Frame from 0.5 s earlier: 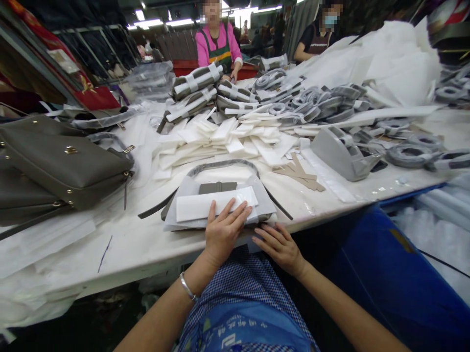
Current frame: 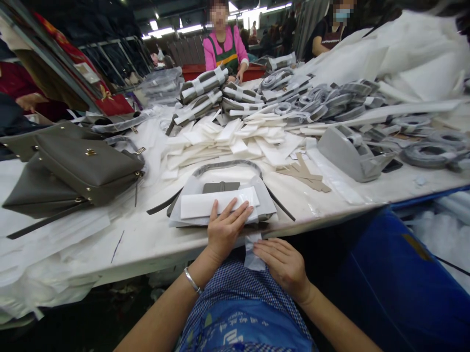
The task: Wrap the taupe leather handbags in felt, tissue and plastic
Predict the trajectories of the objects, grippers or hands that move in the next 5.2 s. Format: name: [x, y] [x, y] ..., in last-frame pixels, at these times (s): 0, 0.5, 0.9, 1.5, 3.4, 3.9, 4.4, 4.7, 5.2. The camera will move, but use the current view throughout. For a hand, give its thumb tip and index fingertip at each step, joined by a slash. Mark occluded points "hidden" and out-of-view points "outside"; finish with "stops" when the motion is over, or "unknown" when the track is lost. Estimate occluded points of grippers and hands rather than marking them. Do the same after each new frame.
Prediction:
white tissue strip: [254, 251] [252, 215] [248, 205] [247, 202] hidden [249, 204] [247, 204] [243, 201] [241, 200]
left hand: [244, 219]/[252, 208] [245, 221]/[252, 210] [240, 217]/[245, 213] [238, 219]/[249, 210] unknown
right hand: [265, 256]/[252, 253] [262, 217]/[249, 218] [249, 207]/[253, 209] [250, 206]/[255, 206] [402, 151]/[405, 158] [396, 168]/[404, 173] [260, 211]/[262, 212] [251, 209]/[252, 210] [249, 216]/[252, 218]

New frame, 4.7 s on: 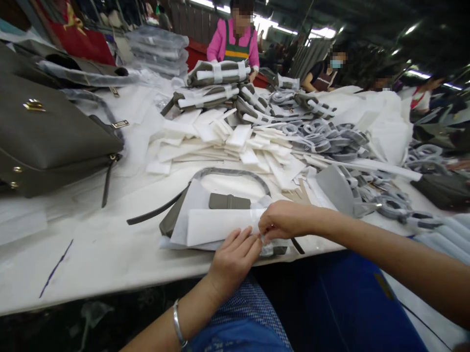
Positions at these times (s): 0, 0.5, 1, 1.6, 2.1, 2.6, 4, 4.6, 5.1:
taupe handbag with tissue and foam padding: [222, 220] [222, 220] [222, 220] [222, 220] [222, 220] [225, 218] [234, 216] [235, 214] [234, 211]
white tissue strip: [260, 227] [255, 225] [254, 228] [264, 235] [270, 237] [272, 238] [277, 231] stops
left hand: [258, 250]/[263, 243] [256, 249]/[261, 243] [257, 247]/[261, 241] [257, 248]/[261, 242] [257, 249]/[264, 242] [254, 253]/[262, 245] [206, 239]/[223, 226] [201, 241]/[223, 227] [204, 237]/[227, 227]
right hand: [270, 239]/[269, 239] [272, 250]/[272, 252] unknown

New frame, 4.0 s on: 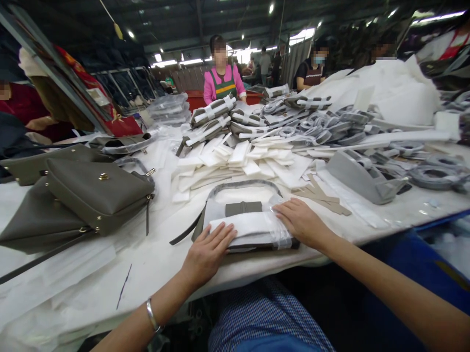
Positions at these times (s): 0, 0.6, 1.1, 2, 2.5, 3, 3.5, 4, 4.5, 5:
taupe handbag with tissue and foam padding: [246, 223] [248, 222] [244, 219] [238, 208] [243, 210] [241, 209] [236, 202] [246, 203] [258, 233] [259, 241]
white tissue strip: hidden hidden hidden hidden [346, 195] [316, 228] [269, 247] [254, 277] [253, 278] [225, 204]
left hand: [224, 247]/[236, 233] [220, 250]/[236, 234] [222, 245]/[237, 232] [229, 246]/[232, 227] [232, 244]/[241, 231] [230, 242]/[233, 226] [224, 239]/[221, 222] [225, 239]/[233, 226] [251, 268]/[263, 257] [255, 278]/[267, 268]
right hand: [279, 215]/[272, 210] [260, 259]/[262, 264] [253, 267]/[258, 257] [295, 254]/[284, 249] [355, 198]/[348, 197] [325, 261]/[313, 255] [262, 274]/[263, 238] [251, 246]/[242, 244] [240, 203]/[240, 197] [220, 202]/[226, 201]

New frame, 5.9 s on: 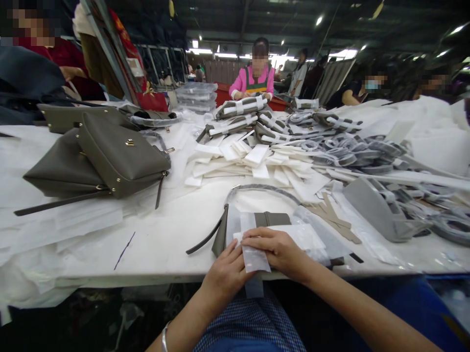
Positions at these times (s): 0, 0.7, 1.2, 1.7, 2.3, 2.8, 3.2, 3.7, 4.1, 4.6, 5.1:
taupe handbag with tissue and foam padding: [275, 239] [275, 237] [275, 236] [272, 236] [273, 235] [274, 228] stops
white tissue strip: [253, 246] [254, 255] [253, 254] [255, 256] [256, 258] [255, 249] [254, 248] [254, 245] [250, 245] [256, 293] [266, 280]
left hand: [256, 269]/[261, 262] [252, 266]/[257, 256] [243, 263]/[249, 252] [243, 264]/[255, 251] [244, 263]/[256, 252] [245, 251]/[256, 240] [242, 250]/[256, 240] [248, 263]/[258, 241] [247, 253]/[258, 241] stops
right hand: [253, 251]/[240, 247] [264, 261]/[247, 256] [265, 274]/[248, 266] [254, 222]/[251, 215] [244, 218]/[241, 217] [274, 247]/[265, 230] [269, 262]/[259, 260] [266, 266]/[257, 263] [273, 284]/[258, 278] [264, 297]/[249, 290] [275, 274]/[257, 270]

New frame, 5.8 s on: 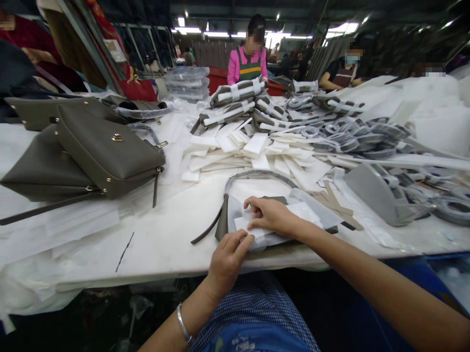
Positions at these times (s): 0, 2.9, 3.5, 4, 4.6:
right hand: [249, 226]/[246, 211] [447, 222]/[441, 225] [266, 246]/[268, 246] [249, 223]/[250, 224] [244, 222]/[244, 206]

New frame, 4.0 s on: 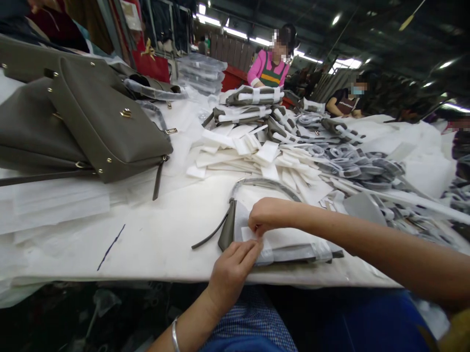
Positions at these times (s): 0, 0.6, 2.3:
left hand: [253, 257]/[262, 244] [254, 258]/[265, 249] [235, 231]/[234, 219]
right hand: [257, 235]/[258, 236] [251, 232]/[251, 215] [324, 222]/[322, 210]

